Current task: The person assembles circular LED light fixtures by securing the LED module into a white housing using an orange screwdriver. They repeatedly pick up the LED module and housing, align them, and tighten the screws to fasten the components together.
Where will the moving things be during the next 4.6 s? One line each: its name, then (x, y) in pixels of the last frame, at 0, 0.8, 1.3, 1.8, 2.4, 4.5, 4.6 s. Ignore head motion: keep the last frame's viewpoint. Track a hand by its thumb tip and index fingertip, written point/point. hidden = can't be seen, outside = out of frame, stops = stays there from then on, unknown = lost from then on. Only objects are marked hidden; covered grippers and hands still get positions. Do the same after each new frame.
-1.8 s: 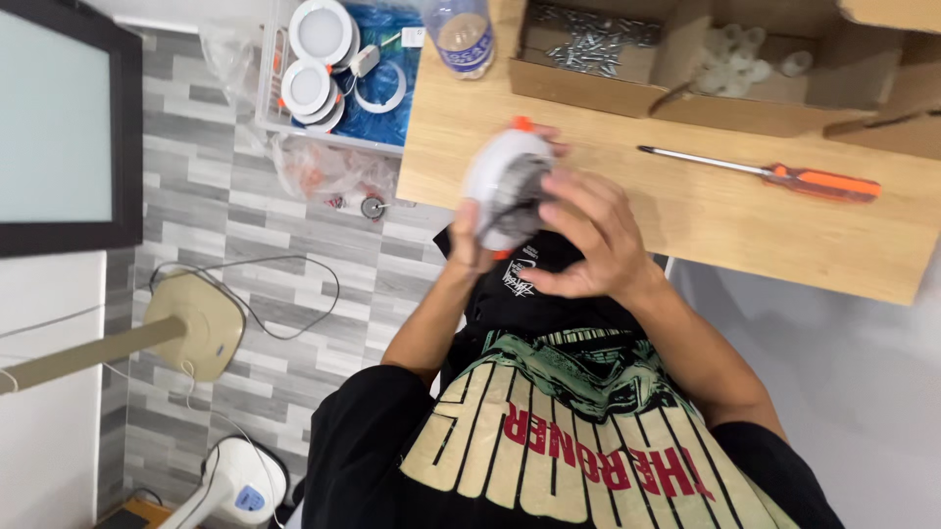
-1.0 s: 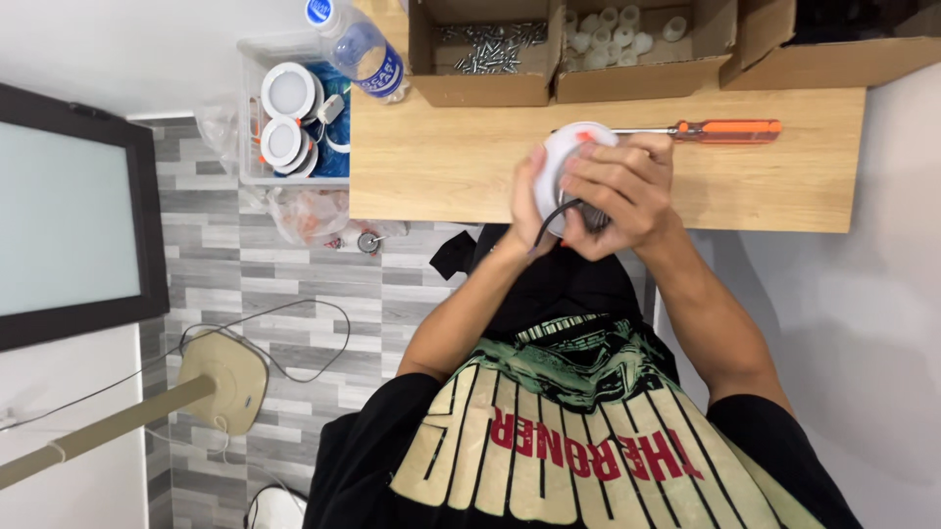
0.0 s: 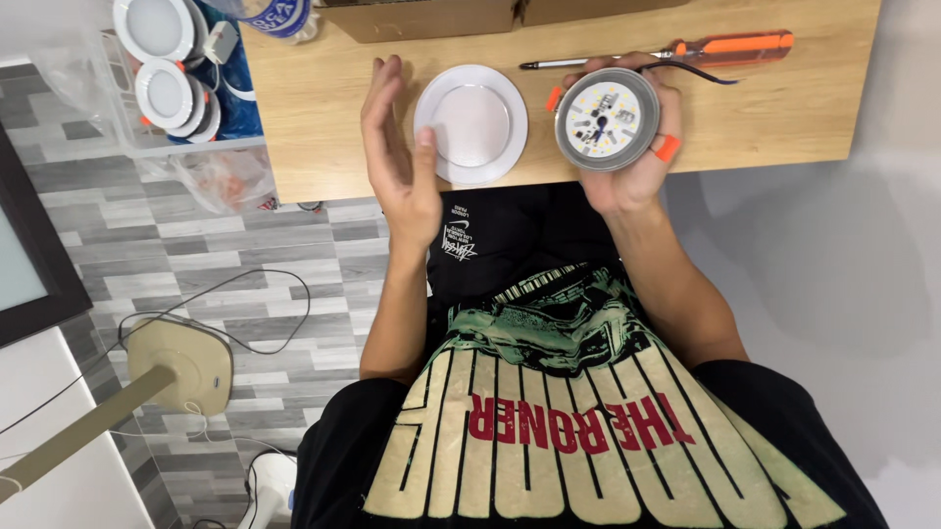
orange-handled screwdriver: (673, 53) (673, 53) (672, 74) (777, 129) (733, 149) (683, 116) (697, 113)
grey LED module with orange clips: (607, 119) (576, 157) (573, 156) (571, 154) (574, 155) (579, 116) (582, 115)
left hand: (427, 135)/(404, 87) (594, 205)/(560, 129) (588, 198)/(556, 129) (588, 189)/(554, 130) (585, 188)/(557, 134) (593, 154)/(559, 101) (586, 161)/(560, 103)
right hand: (653, 87)/(622, 79) (693, 118)/(707, 65) (704, 86)/(724, 63) (912, 89)/(852, 58) (783, 137)/(774, 120) (668, 126)/(688, 121) (694, 111)/(703, 97)

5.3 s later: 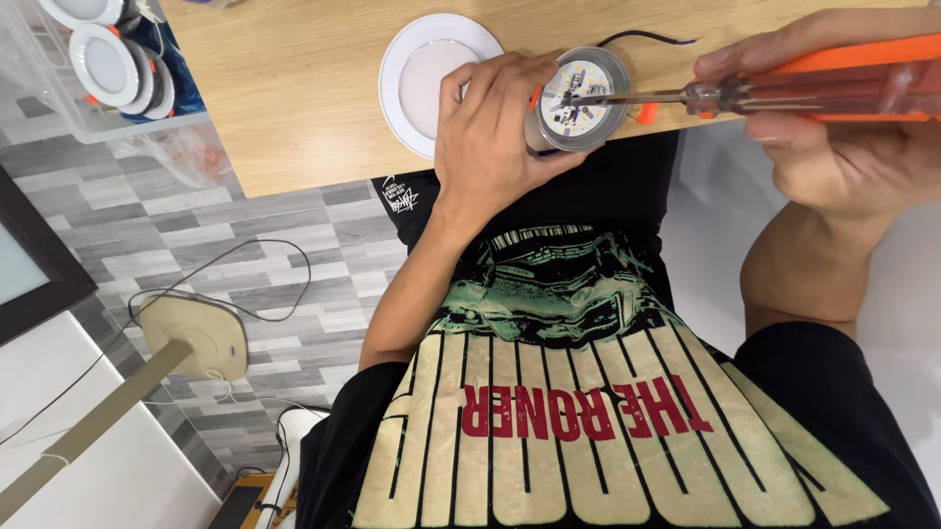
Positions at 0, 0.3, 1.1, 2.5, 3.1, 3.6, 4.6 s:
orange-handled screwdriver: (728, 97) (733, 104) (693, 126) (698, 188) (704, 151) (678, 146) (686, 230)
grey LED module with orange clips: (579, 98) (586, 95) (594, 91) (566, 172) (576, 134) (575, 135) (568, 181)
left hand: (596, 135)/(554, 80) (601, 134)/(558, 77) (607, 128)/(568, 73) (579, 248)/(530, 108) (548, 169)/(488, 155) (544, 169)/(492, 157) (516, 204)/(493, 210)
right hand: (746, 115)/(747, 57) (741, 146)/(730, 74) (770, 181)/(690, 127) (612, 201)/(649, 146) (615, 157)/(683, 149) (618, 158)/(654, 130) (615, 185)/(658, 186)

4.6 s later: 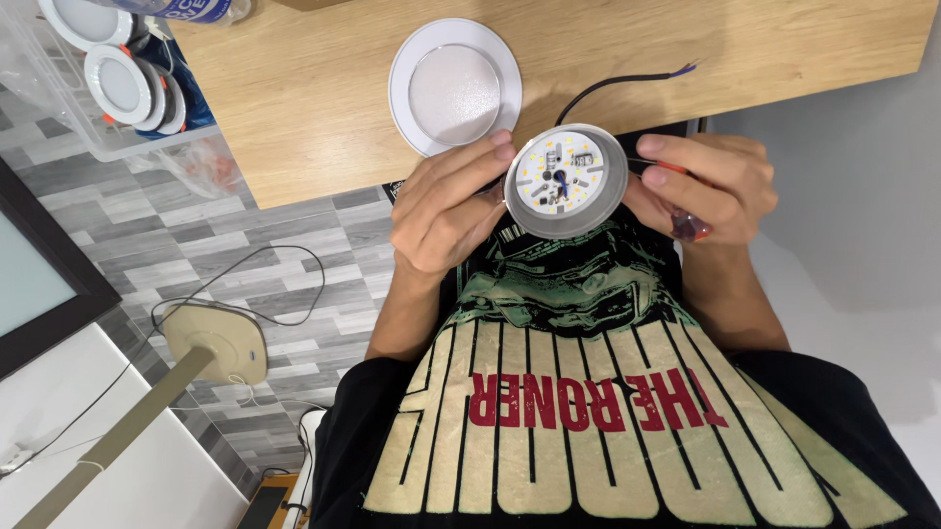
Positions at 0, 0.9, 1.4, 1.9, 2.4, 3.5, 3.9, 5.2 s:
orange-handled screwdriver: (687, 223) (655, 162) (653, 163) (660, 170) (655, 175) (571, 200) (667, 183) (683, 201)
grey LED module with orange clips: (566, 181) (556, 163) (561, 167) (443, 22) hidden hidden hidden hidden
white housing ring: (454, 90) (454, 90) (454, 90) (454, 90) (454, 90) (513, 103) (600, 93) (615, 113)
white diffuser disc: (454, 91) (454, 91) (454, 91) (454, 91) (454, 91) (495, 107) (482, 120) hidden
left hand: (515, 207)/(493, 213) (532, 230)/(495, 152) (542, 203)/(528, 153) (382, 29)/(384, 8) outside (458, 122)/(502, 79) (489, 113)/(493, 101) (549, 93)/outside
right hand: (615, 182)/(656, 181) (606, 176)/(621, 174) (619, 145)/(632, 192) (620, 180)/(608, 186) (607, 180)/(609, 188) (525, 179)/(510, 161) (607, 151)/(602, 145) (630, 173)/(622, 170)

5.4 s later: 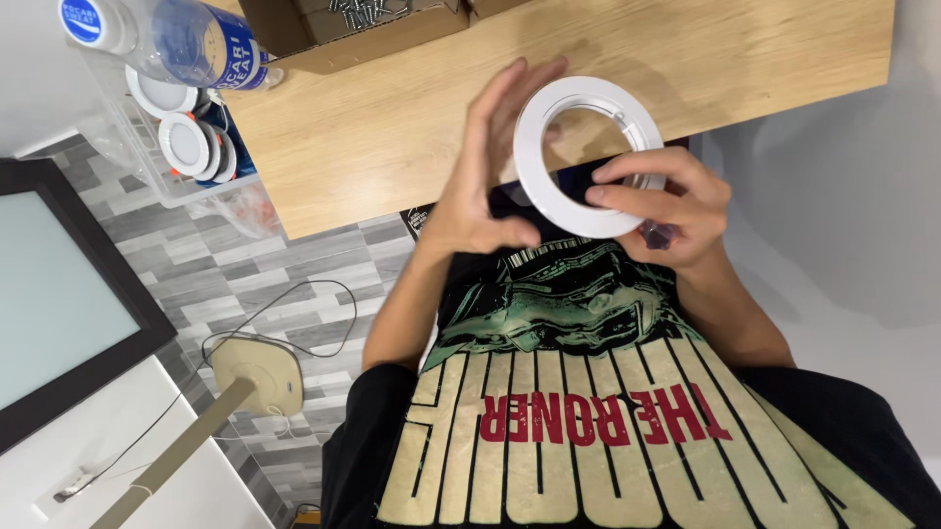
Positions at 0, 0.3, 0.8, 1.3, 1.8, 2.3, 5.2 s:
orange-handled screwdriver: (657, 234) (612, 254) (589, 256) (572, 267) (578, 224) (570, 267) outside
white housing ring: (588, 157) (547, 176) (489, 166) (512, 171) (504, 193) (457, 166) hidden
left hand: (539, 253)/(520, 73) (518, 282)/(518, 91) (401, 192)/(516, 93) (510, 261)/(502, 103) (503, 293)/(499, 126) (467, 277)/(426, 104) (522, 174)/(506, 144)
right hand: (606, 208)/(597, 202) (573, 240)/(554, 221) (539, 237)/(534, 222) (518, 259)/(516, 223) (531, 258)/(533, 165) (521, 312)/(514, 230) outside

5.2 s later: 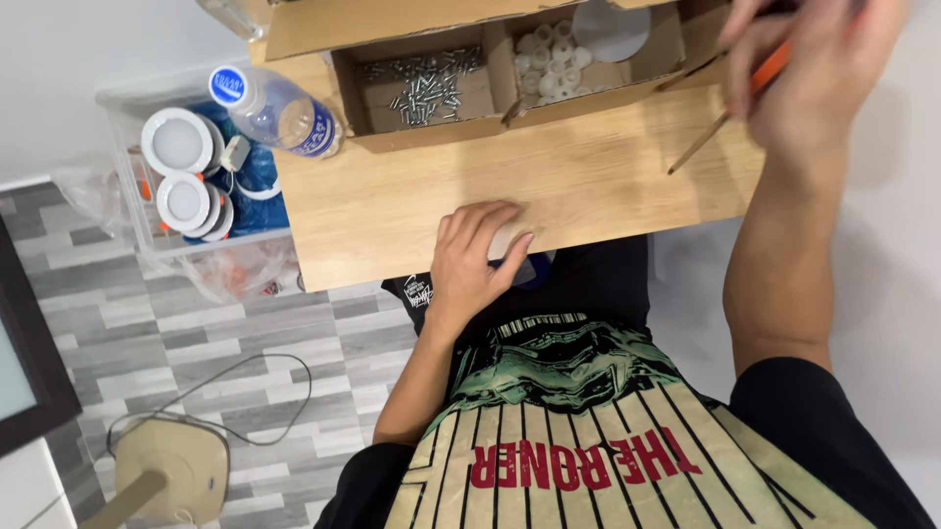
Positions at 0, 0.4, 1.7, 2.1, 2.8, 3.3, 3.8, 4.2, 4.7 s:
orange-handled screwdriver: (743, 100) (571, 195) (546, 186) (533, 192) (580, 189) stops
grey LED module with orange clips: hidden hidden hidden hidden (400, 232) (510, 238) (510, 203) (510, 189) (572, 158)
white housing ring: (184, 201) (184, 201) hidden hidden (400, 213) (483, 208) (481, 187) (489, 184) (431, 199)
white diffuser disc: (184, 201) (184, 201) hidden hidden hidden hidden hidden hidden (495, 179)
left hand: (535, 242)/(524, 218) (487, 267)/(476, 246) unknown
right hand: outside/(759, 29) (518, 222)/(541, 195) (490, 255)/(504, 208) (501, 258)/(504, 207) (450, 309)/(446, 249) (501, 282)/(500, 213) (494, 214)/(497, 174) (510, 189)/(502, 162) (617, 144)/(582, 118)

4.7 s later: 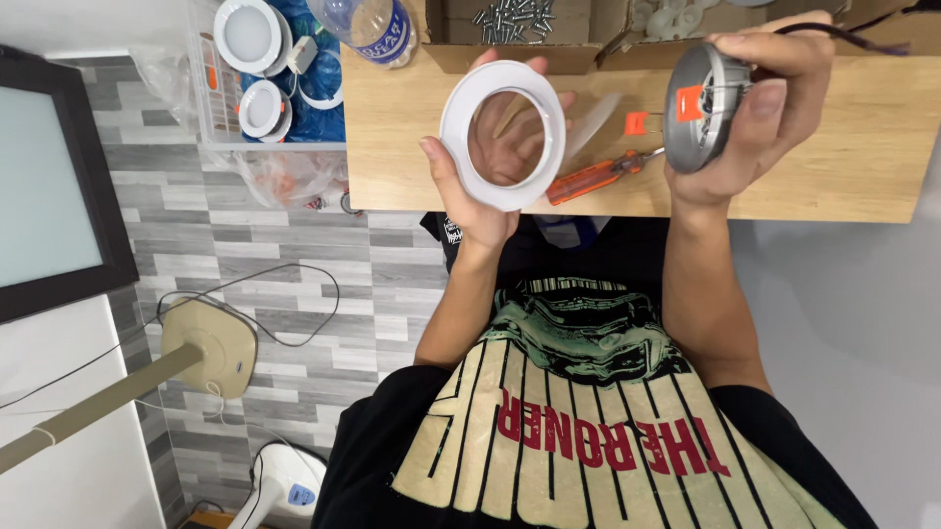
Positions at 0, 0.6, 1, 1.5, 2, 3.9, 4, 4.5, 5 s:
orange-handled screwdriver: (635, 162) (635, 162) (635, 162) (635, 162) (658, 140) hidden (829, 181) (774, 137) (767, 144)
grey LED module with orange clips: (703, 107) (705, 128) (657, 169) (605, 201) (558, 190) (626, 174) stops
white housing ring: (503, 135) (473, 133) (500, 133) stops
left hand: (429, 150)/(491, 62) (448, 147)/(418, 101) (523, 195)/(473, 132) (626, 248)/(591, 155) (593, 231)/(540, 153) (638, 207)/(621, 143) (640, 207)/(625, 143) (644, 213)/(626, 145) (645, 215)/(626, 143)
right hand: (778, 95)/(729, 57) (793, 114)/(725, 92) (731, 141)/(661, 131) (657, 168)/(630, 174) (618, 189)/(613, 163) unknown

